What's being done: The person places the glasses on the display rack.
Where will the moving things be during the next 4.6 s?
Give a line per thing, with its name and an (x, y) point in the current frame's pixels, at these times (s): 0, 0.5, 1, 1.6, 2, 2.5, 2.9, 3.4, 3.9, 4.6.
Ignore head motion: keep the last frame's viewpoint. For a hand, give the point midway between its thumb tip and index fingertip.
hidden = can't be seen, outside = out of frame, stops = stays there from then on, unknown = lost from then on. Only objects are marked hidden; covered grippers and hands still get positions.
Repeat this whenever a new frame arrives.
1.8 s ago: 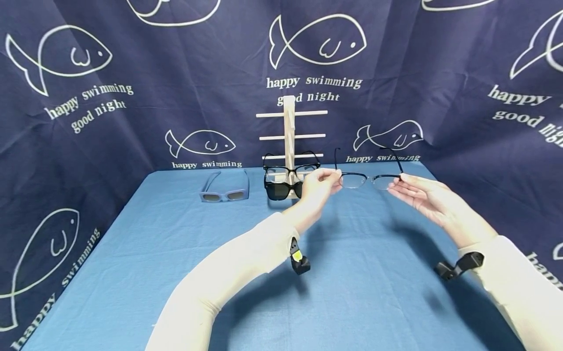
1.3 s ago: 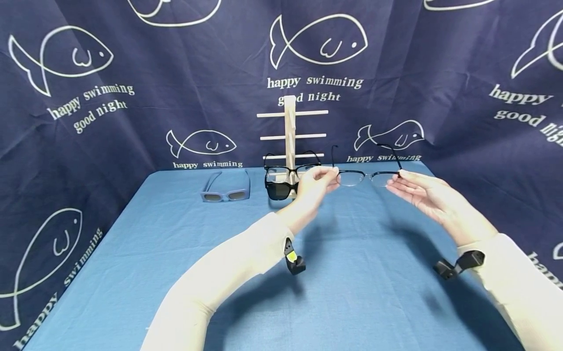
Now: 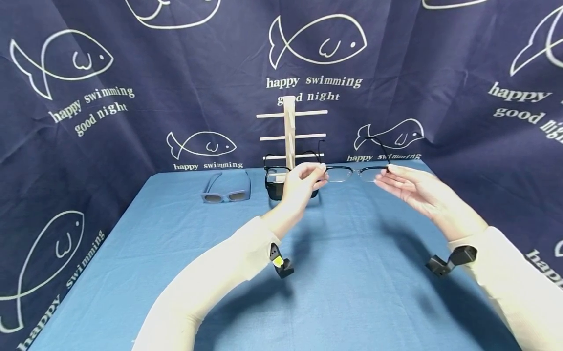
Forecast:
black half-rim clear-lens glasses: (356, 172) (347, 171) (340, 171) (336, 169) (332, 169) (325, 165) (319, 165) (312, 164) (302, 164) (298, 161)
left hand: (331, 167) (321, 167) (315, 167) (311, 165) (306, 164) (299, 162) (293, 163) (285, 162) (278, 162) (274, 159)
right hand: (395, 169) (386, 168) (380, 167) (375, 165) (370, 162) (364, 160) (357, 160) (348, 158) (339, 158) (335, 155)

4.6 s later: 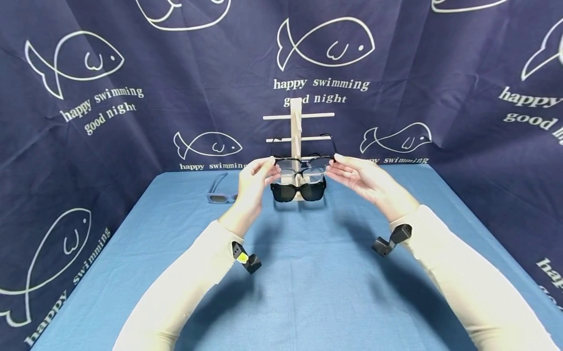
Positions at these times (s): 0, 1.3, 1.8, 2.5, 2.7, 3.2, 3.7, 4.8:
right hand: (341, 158) (334, 151) (334, 150) (332, 148) (332, 148) (332, 148) (337, 151) (341, 161)

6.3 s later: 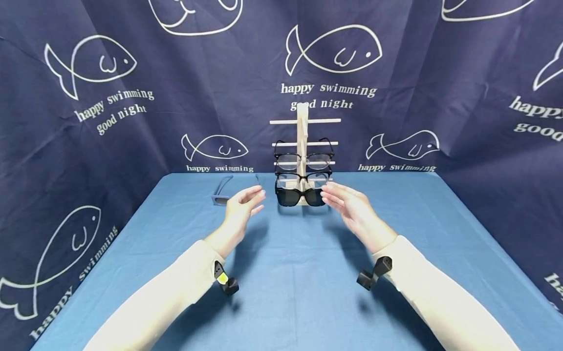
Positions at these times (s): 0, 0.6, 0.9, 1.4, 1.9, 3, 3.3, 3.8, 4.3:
left hand: (267, 191) (261, 194) (253, 197) (241, 200) (232, 201) (223, 204) (222, 204) (218, 206) (217, 204)
right hand: (334, 185) (322, 191) (315, 192) (301, 190) (292, 191) (276, 195) (271, 195) (269, 195) (263, 193)

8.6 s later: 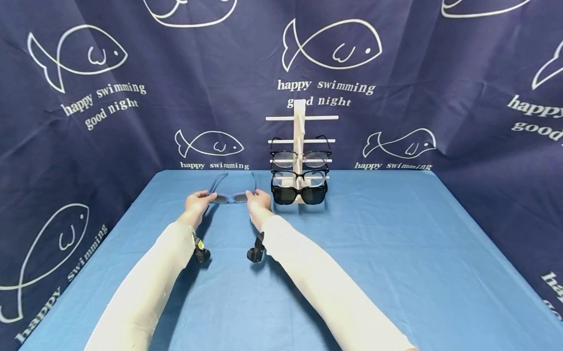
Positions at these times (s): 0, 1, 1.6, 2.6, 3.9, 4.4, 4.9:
blue-framed sunglasses: (230, 198) (230, 198) (227, 199) (220, 193) (214, 179) (212, 174) (211, 168)
left hand: (216, 193) (215, 193) (211, 193) (203, 191) (197, 176) (193, 170) (191, 167)
right hand: (257, 190) (256, 190) (254, 191) (245, 185) (244, 168) (242, 163) (240, 158)

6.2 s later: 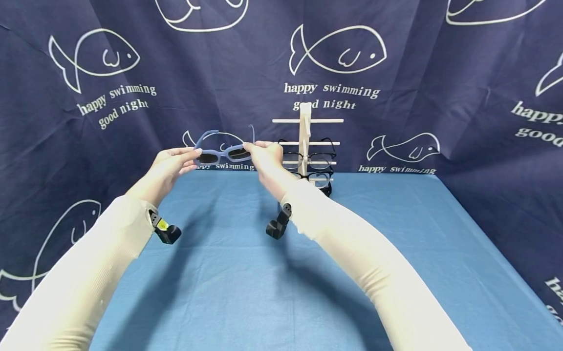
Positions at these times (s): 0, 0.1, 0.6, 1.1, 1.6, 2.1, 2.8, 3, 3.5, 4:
blue-framed sunglasses: (223, 154) (223, 154) (224, 145) (232, 131) (242, 121) (257, 118) (278, 117) (284, 119) (298, 120) (306, 123)
left hand: (203, 151) (204, 150) (204, 140) (209, 126) (220, 118) (231, 112) (251, 112) (257, 114) (272, 115) (281, 118)
right hand: (252, 143) (253, 142) (255, 134) (262, 119) (283, 107) (293, 107) (312, 107) (320, 107) (335, 111) (342, 114)

